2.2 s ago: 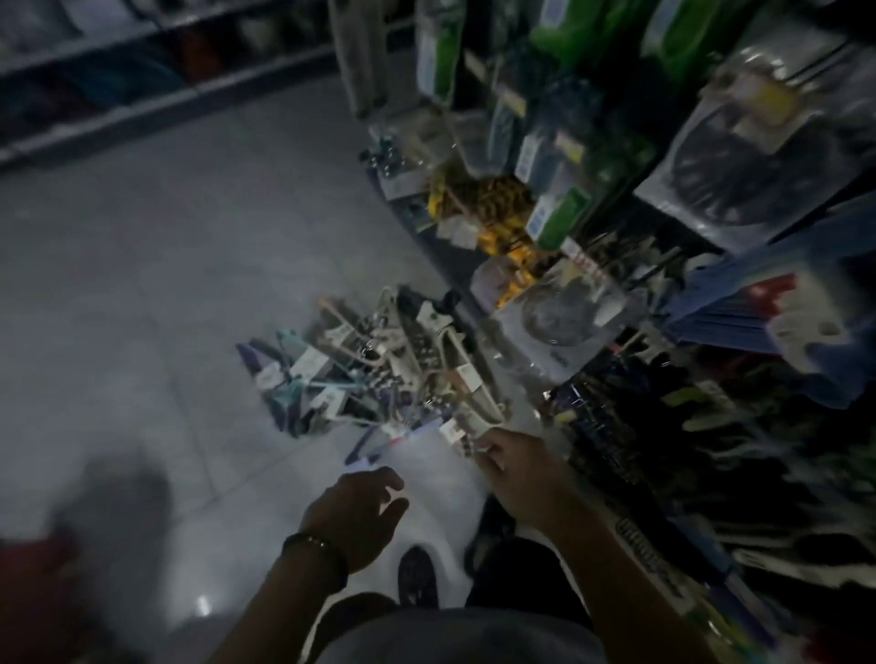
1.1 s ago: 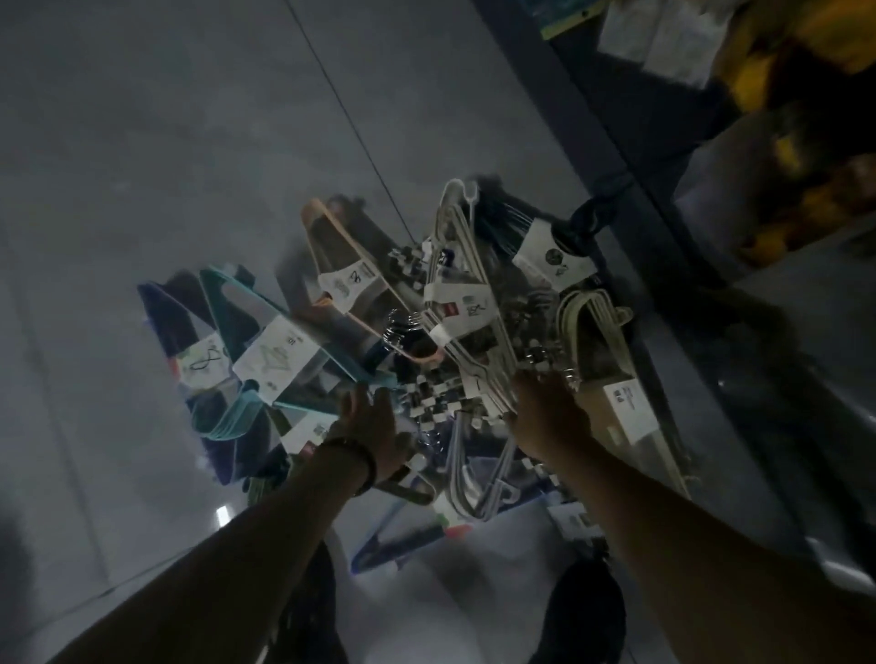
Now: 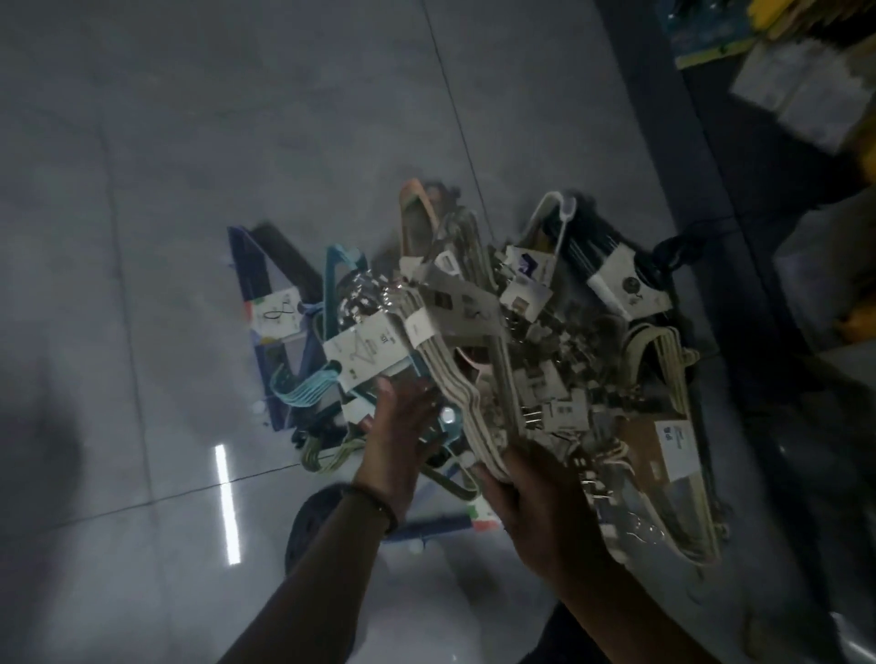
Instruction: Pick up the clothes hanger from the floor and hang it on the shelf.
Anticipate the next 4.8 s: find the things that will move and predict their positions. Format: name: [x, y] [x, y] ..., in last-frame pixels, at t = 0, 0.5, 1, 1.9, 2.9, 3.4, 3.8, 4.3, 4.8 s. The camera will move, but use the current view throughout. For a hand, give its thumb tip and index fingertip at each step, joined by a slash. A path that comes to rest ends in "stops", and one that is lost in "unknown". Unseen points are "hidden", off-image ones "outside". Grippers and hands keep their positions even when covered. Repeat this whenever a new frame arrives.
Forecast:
beige wire hanger pack with white label: [458, 326] [345, 325] [346, 337] hidden hidden hidden hidden hidden hidden
turquoise hanger pack: [367, 350] [367, 350] [348, 362] hidden hidden hidden hidden hidden hidden
left hand: [392, 375]/[437, 382] [372, 380]/[359, 359] [390, 385]/[394, 384] unknown
right hand: [480, 467]/[488, 470] [402, 456]/[406, 411] [402, 372]/[416, 369] unknown

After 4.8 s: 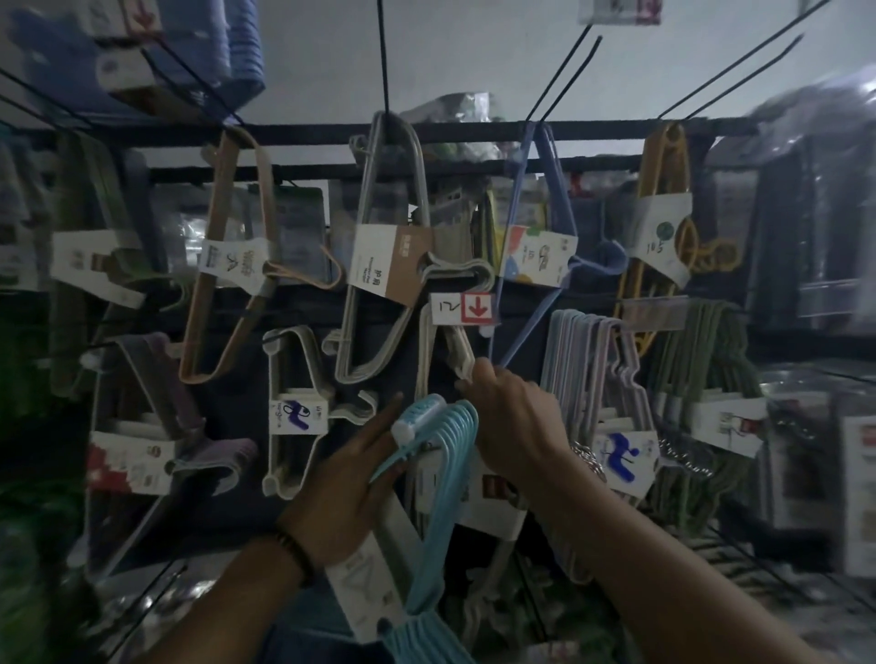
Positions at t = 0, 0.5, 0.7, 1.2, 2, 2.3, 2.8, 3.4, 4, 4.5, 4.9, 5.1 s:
beige wire hanger pack with white label: [490, 496] [473, 482] [473, 484] [454, 443] [445, 448] [445, 448] [445, 448] [445, 448] hidden hidden hidden hidden
turquoise hanger pack: [376, 575] [383, 571] [382, 574] [377, 569] [163, 622] [104, 574] [146, 491] [144, 477] [78, 535] hidden hidden hidden
left hand: [401, 458]/[415, 406] [407, 454]/[431, 402] [403, 468]/[432, 419] [383, 446]/[398, 407] [65, 495]/[79, 461] outside [56, 483]/[12, 401] [72, 487]/[81, 430] outside unknown
right hand: [460, 384]/[478, 389] [473, 406]/[481, 390] [466, 403]/[479, 403] [457, 387]/[461, 374] [105, 492]/[129, 453] [35, 467]/[39, 436] [90, 411]/[104, 392] [95, 433]/[142, 402] outside outside outside outside

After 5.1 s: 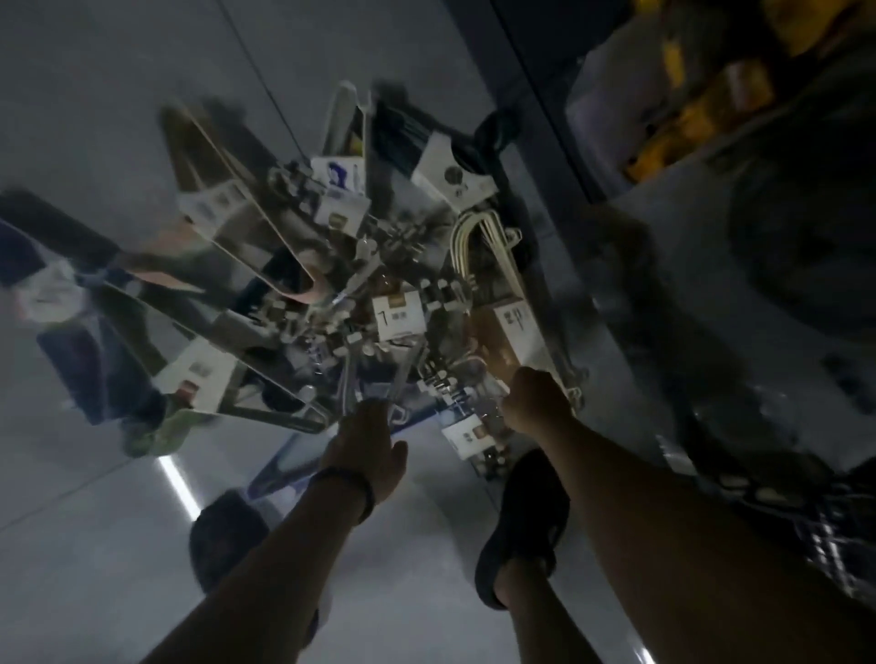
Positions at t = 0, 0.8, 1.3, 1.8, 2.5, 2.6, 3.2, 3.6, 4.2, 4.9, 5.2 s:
cream hanger pack with brown label: [509, 338] [505, 341] [538, 337] [490, 331] [210, 396] [177, 400] [182, 367] [164, 382] outside hidden hidden
pale green hanger pack: [199, 375] [199, 375] [199, 375] [199, 375] [199, 375] [199, 375] [197, 379] [180, 388] outside hidden hidden
left hand: [405, 439]/[388, 400] [413, 413]/[391, 379] [407, 441]/[379, 400] [473, 380]/[493, 383] [215, 442]/[222, 420] [176, 446]/[193, 421] [190, 376]/[210, 385] [157, 410]/[182, 399] outside unknown
right hand: [502, 403]/[514, 393] [499, 385]/[501, 398] [549, 415]/[565, 423] [495, 419]/[489, 433] [266, 441]/[298, 375] [231, 433]/[260, 384] [235, 392]/[245, 366] [220, 400]/[226, 392] outside unknown

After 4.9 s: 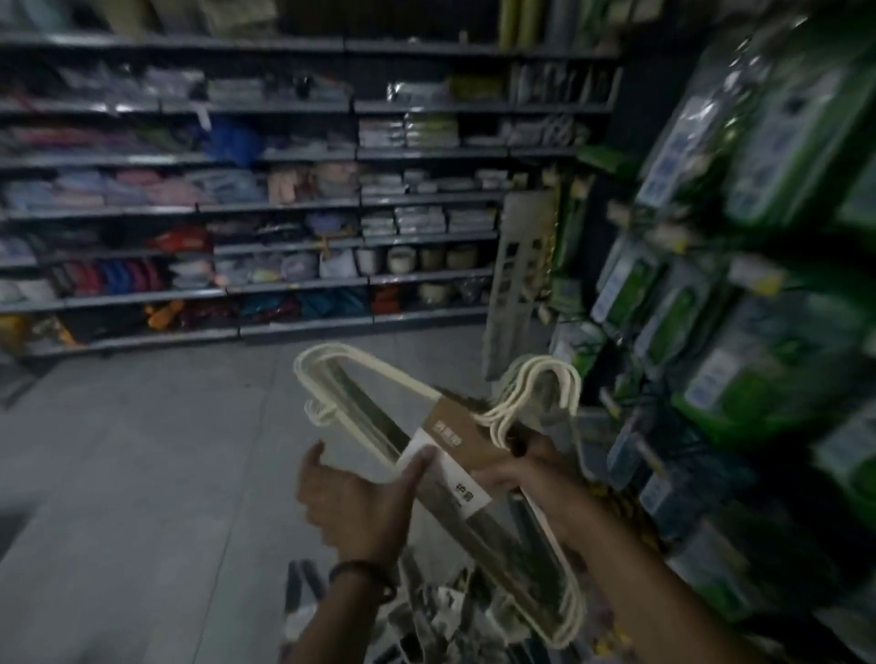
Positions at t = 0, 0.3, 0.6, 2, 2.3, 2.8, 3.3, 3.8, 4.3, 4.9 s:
cream hanger pack with brown label: [454, 459] [533, 395] [726, 430] hidden hidden hidden hidden hidden hidden hidden
pale green hanger pack: [441, 486] [520, 435] [712, 409] hidden hidden hidden hidden hidden hidden hidden
left hand: [433, 449]/[332, 440] [513, 365]/[534, 378] [731, 360]/[710, 360] unknown
right hand: [475, 483]/[476, 448] [542, 417]/[541, 406] [850, 343]/outside unknown

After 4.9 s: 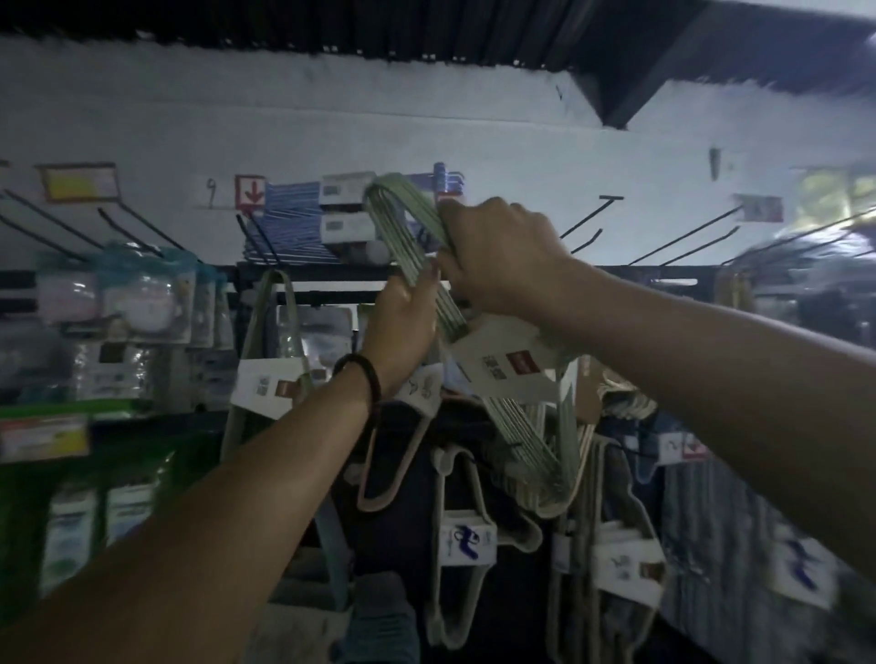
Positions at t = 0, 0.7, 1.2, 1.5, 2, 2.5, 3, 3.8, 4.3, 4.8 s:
pale green hanger pack: [504, 359] [478, 419] [264, 519] [234, 518] [231, 390] [241, 384] [263, 390] [210, 428] hidden hidden
left hand: [432, 260]/[443, 303] [405, 377]/[445, 391] [235, 460]/[231, 471] [193, 431]/[214, 459] [247, 391]/[183, 299] [265, 397]/[190, 294] [280, 412]/[263, 370] outside unknown
right hand: [439, 243]/[452, 223] [438, 286]/[468, 318] [243, 361]/[260, 385] [251, 385]/[262, 390] [240, 285]/[248, 288] [260, 277]/[267, 250] [283, 326]/[290, 322] [92, 610]/[110, 635] unknown

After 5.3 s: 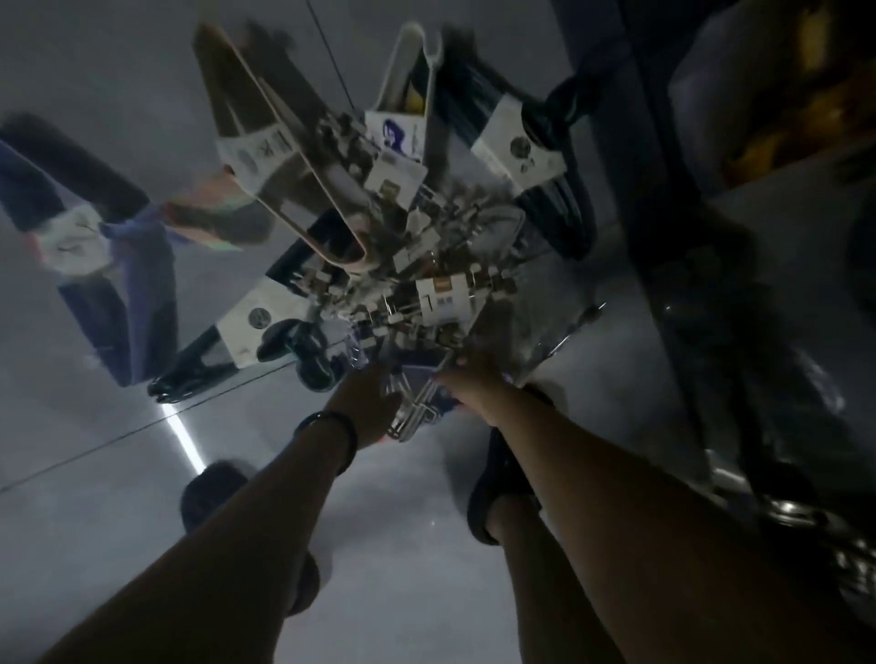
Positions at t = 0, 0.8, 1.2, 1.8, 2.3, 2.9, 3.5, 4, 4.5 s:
grey hanger pack with brown label: [445, 342] [506, 338] [568, 370] [548, 388] [433, 418] [391, 408] [385, 458] [292, 487] [331, 507]
blue hanger pack with colorful label: [397, 411] [397, 411] [397, 411] [397, 411] [397, 411] [397, 411] [410, 478] [425, 517] [331, 557]
metal clip hanger pack: [443, 298] [388, 225] [421, 232] stops
left hand: [394, 394]/[392, 372] [385, 327]/[367, 277] [523, 337]/[519, 321] [477, 385]/[403, 360] [377, 465]/[389, 442] [337, 431]/[336, 391] [337, 503]/[349, 489] [300, 557]/[304, 540] [283, 556]/[343, 544]
right hand: [427, 371]/[441, 375] [510, 400]/[544, 386] [585, 446]/[605, 418] [560, 492]/[568, 447] [387, 503]/[419, 477] [465, 391]/[528, 389] [430, 451]/[445, 452] [468, 473]/[473, 471] [377, 579]/[373, 560]

